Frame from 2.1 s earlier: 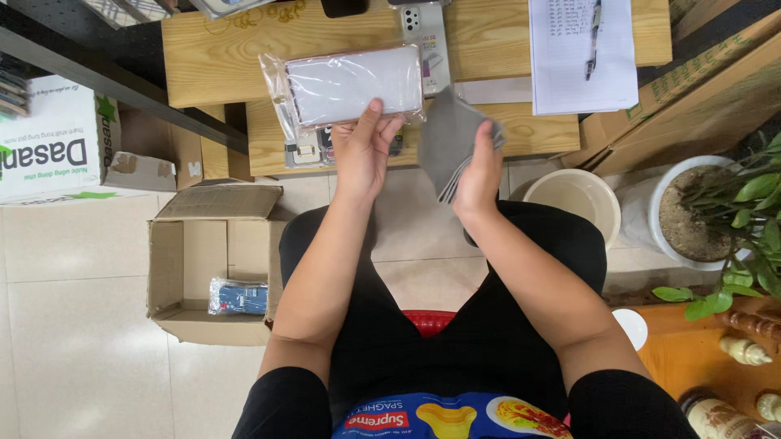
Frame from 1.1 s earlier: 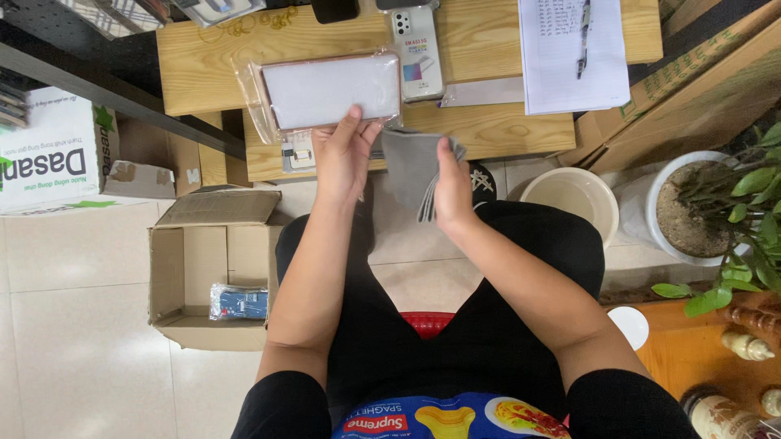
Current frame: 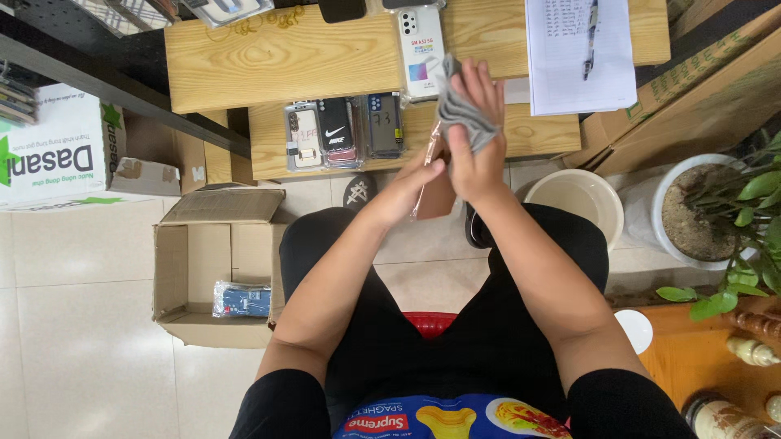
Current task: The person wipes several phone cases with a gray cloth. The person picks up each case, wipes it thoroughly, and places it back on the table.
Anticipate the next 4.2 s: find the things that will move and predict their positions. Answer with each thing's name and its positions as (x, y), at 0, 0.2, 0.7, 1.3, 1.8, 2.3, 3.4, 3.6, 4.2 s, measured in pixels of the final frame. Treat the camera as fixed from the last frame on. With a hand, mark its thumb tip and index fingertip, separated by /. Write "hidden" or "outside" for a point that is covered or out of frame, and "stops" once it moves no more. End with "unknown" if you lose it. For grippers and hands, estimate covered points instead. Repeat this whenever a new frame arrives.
gray cloth: (464, 112) (508, 93) (562, 93) (547, 100) (544, 94) (527, 97) (548, 74) (548, 78) (529, 85)
brown A53 phone case in plastic wrap: (436, 171) (447, 157) (410, 62) (425, 56) stops
blue-edged 73 phone case in plastic wrap: (384, 124) (384, 124) (384, 124) (384, 124) (384, 124) (378, 116) (451, 167) (400, 131) (391, 62)
left hand: (444, 167)/(454, 130) (435, 156)/(449, 139) (401, 55)/(397, 47) (415, 41)/(396, 26) (387, 60)/(387, 63) (382, 139)/(391, 160) (427, 206)/(432, 192) (375, 143)/(375, 134) (366, 61)/(368, 72)
right hand: (457, 125)/(460, 83) (541, 87)/(526, 62) (618, 79)/(582, 65) (606, 84)/(574, 67) (605, 80)/(572, 61) (580, 79)/(554, 71) (599, 59)/(571, 51) (604, 61)/(571, 52) (583, 64)/(558, 57)

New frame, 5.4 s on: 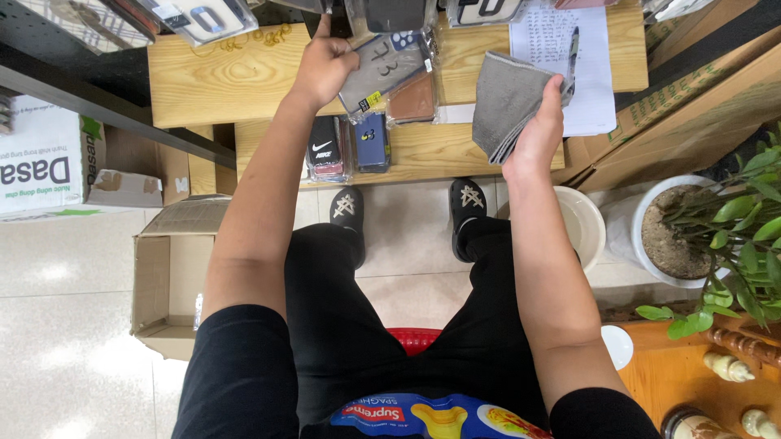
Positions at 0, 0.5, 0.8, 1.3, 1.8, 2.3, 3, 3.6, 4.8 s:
gray cloth: (510, 104) (502, 102) (478, 96) (430, 124) (399, 180) (445, 123) (384, 174) (458, 147) (403, 190)
blue-edged 73 phone case in plastic wrap: (383, 73) (424, 130) (440, 140) (406, 157) (360, 104) (428, 192) (339, 104) (396, 131) (330, 109)
left hand: (362, 61)/(350, 73) (398, 159)/(408, 148) (436, 190)/(435, 122) (407, 172)/(424, 116) (357, 126)/(338, 83) (430, 181)/(444, 136) (325, 118)/(317, 82) (422, 153)/(415, 133) (355, 117)/(350, 101)
right hand: (561, 84)/(535, 74) (547, 84)/(516, 80) (474, 111)/(473, 74) (400, 174)/(389, 129) (407, 195)/(378, 172) (424, 158)/(423, 107) (374, 219)/(355, 192) (468, 126)/(461, 129) (427, 180)/(416, 185)

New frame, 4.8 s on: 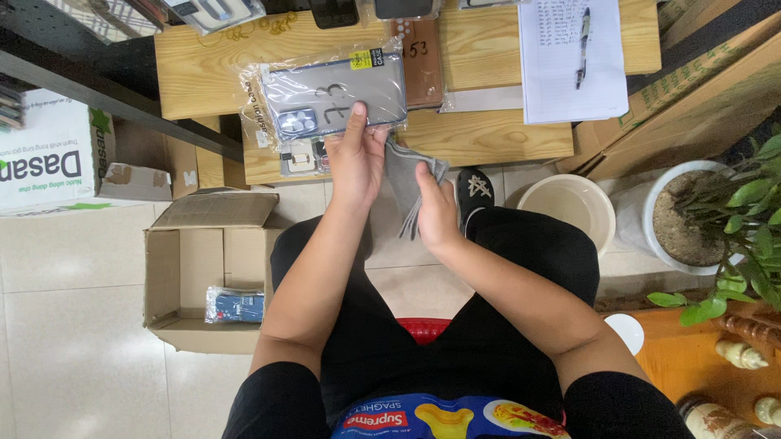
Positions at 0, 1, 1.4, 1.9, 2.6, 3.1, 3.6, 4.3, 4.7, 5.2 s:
gray cloth: (409, 179) (433, 140) (449, 130) (476, 136) (439, 146) (475, 117) (425, 131) (433, 169) (449, 134) (390, 198)
blue-edged 73 phone case in plastic wrap: (336, 98) (375, 100) (407, 123) (411, 128) (397, 125) (398, 123) (397, 143) (352, 114) (418, 182) (374, 122)
left hand: (360, 106)/(355, 90) (376, 108)/(382, 97) (409, 130)/(415, 119) (410, 133)/(412, 118) (393, 135)/(381, 97) (394, 131)/(387, 97) (374, 127)/(420, 111) (330, 104)/(331, 69) (425, 146)/(438, 116) (362, 103)/(365, 80)
right hand: (433, 169)/(422, 174) (432, 165)/(422, 127) (443, 153)/(441, 107) (498, 153)/(479, 101) (428, 160)/(425, 126) (481, 128)/(477, 92) (397, 191)/(383, 144) (475, 150)/(447, 142) (447, 168)/(433, 115) (389, 242)/(368, 200)

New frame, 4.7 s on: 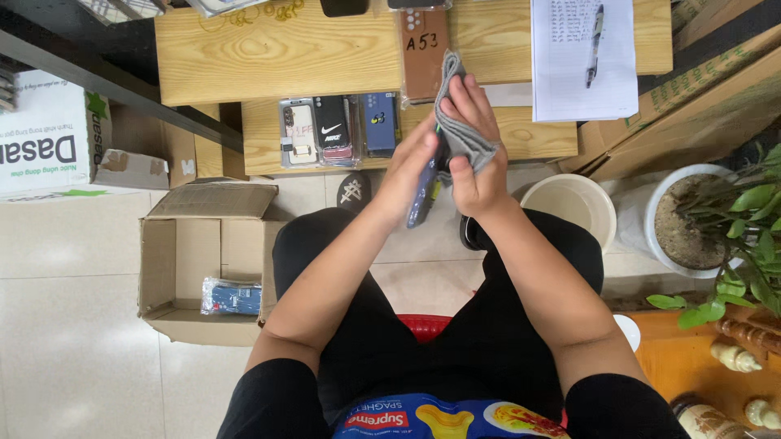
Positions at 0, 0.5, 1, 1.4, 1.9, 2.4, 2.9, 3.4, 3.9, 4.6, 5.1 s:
gray cloth: (461, 128) (398, 192) (425, 198) (405, 209) (467, 136) (444, 136) (442, 140) (478, 130) (436, 135) (445, 138) (483, 132)
blue-edged 73 phone case in plastic wrap: (426, 177) (382, 113) (349, 122) (384, 118) (430, 193) (423, 201) (420, 203) (422, 179) (424, 208) (417, 204) (412, 182)
left hand: (435, 140)/(447, 109) (371, 93)/(374, 69) (319, 86)/(356, 111) (371, 97)/(372, 80) (445, 146)/(462, 116) (443, 182)/(455, 159) (440, 176)/(451, 158) (420, 168)/(425, 116) (433, 183)/(444, 148) (419, 195)/(428, 147) (409, 170)/(420, 107)
right hand: (458, 163)/(446, 108) (395, 237)/(375, 194) (467, 179)/(435, 172) (400, 224)/(385, 184) (489, 150)/(464, 102) (428, 177)/(410, 137) (427, 174)/(409, 140) (486, 134)/(470, 106) (409, 187)/(396, 133) (436, 183)/(413, 148) (489, 135)/(490, 115)

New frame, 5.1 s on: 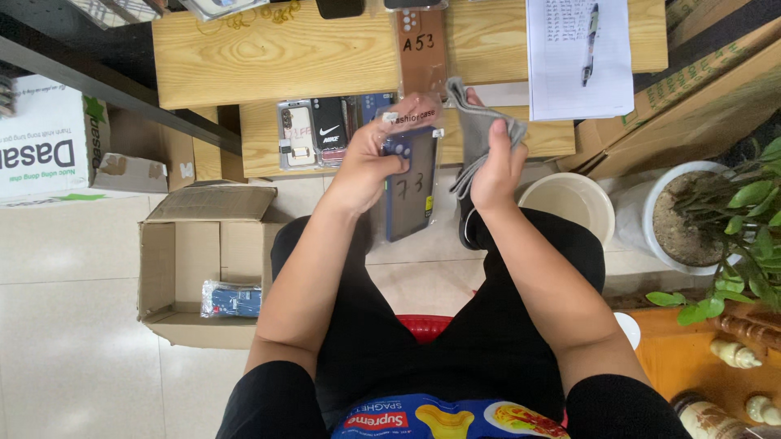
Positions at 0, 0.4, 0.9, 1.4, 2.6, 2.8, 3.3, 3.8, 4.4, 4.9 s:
gray cloth: (478, 132) (431, 142) (468, 118) (461, 122) (399, 176) (412, 154) (496, 88) (422, 164) (507, 91) (407, 155)
blue-edged 73 phone case in plastic wrap: (409, 183) (418, 215) (424, 199) (424, 196) (398, 106) (425, 92) (461, 158) (377, 89) (449, 142) (416, 86)
left hand: (405, 171)/(415, 107) (423, 196)/(435, 158) (422, 192)/(435, 112) (423, 187)/(441, 117) (348, 101)/(389, 83) (369, 99)/(416, 92) (449, 207)/(463, 128) (364, 119)/(356, 67) (428, 166)/(431, 111) (353, 105)/(410, 91)
right hand: (485, 135)/(486, 115) (420, 182)/(400, 142) (469, 134)/(457, 119) (459, 140)/(449, 104) (371, 224)/(360, 180) (384, 192)/(378, 144) (496, 103)/(501, 57) (411, 191)/(410, 147) (515, 97)/(510, 101) (377, 203)/(373, 151)

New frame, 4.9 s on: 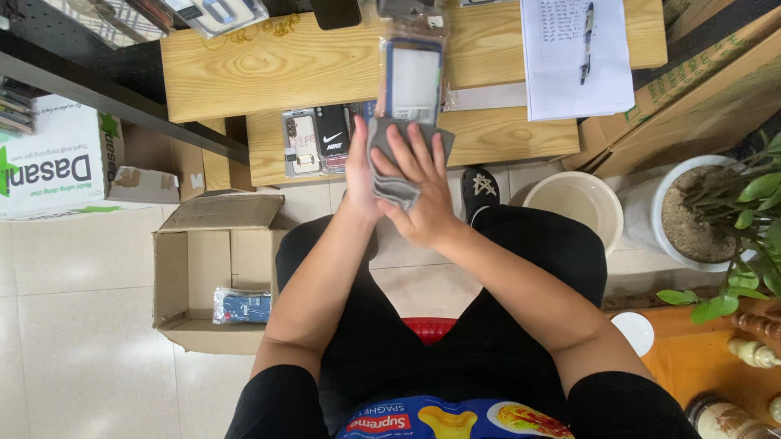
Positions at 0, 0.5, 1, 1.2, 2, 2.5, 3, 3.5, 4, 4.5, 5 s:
gray cloth: (405, 159) (470, 101) (480, 108) (393, 180) (477, 96) (425, 152) (422, 154) (472, 121) (432, 136) (449, 133) (473, 129)
blue-edged 73 phone case in plastic wrap: (412, 91) (449, 171) (403, 118) (377, 101) (456, 159) (425, 109) (422, 139) (419, 170) (414, 182) (418, 184) (412, 171)
left hand: (351, 111)/(407, 97) (452, 172)/(455, 131) (393, 147)/(389, 90) (344, 114)/(368, 86) (461, 175)/(457, 127) (442, 165)/(447, 133) (438, 165)/(457, 147) (424, 167)/(433, 130) (419, 175)/(427, 154) (420, 170)/(428, 140) (415, 165)/(415, 108)
right hand: (377, 206)/(372, 156) (462, 127)/(461, 80) (481, 129)/(464, 92) (391, 213)/(372, 175) (478, 123)/(477, 68) (408, 189)/(393, 150) (404, 182)/(389, 147) (501, 114)/(477, 114) (433, 173)/(409, 137) (453, 159)/(427, 132) (503, 120)/(495, 129)

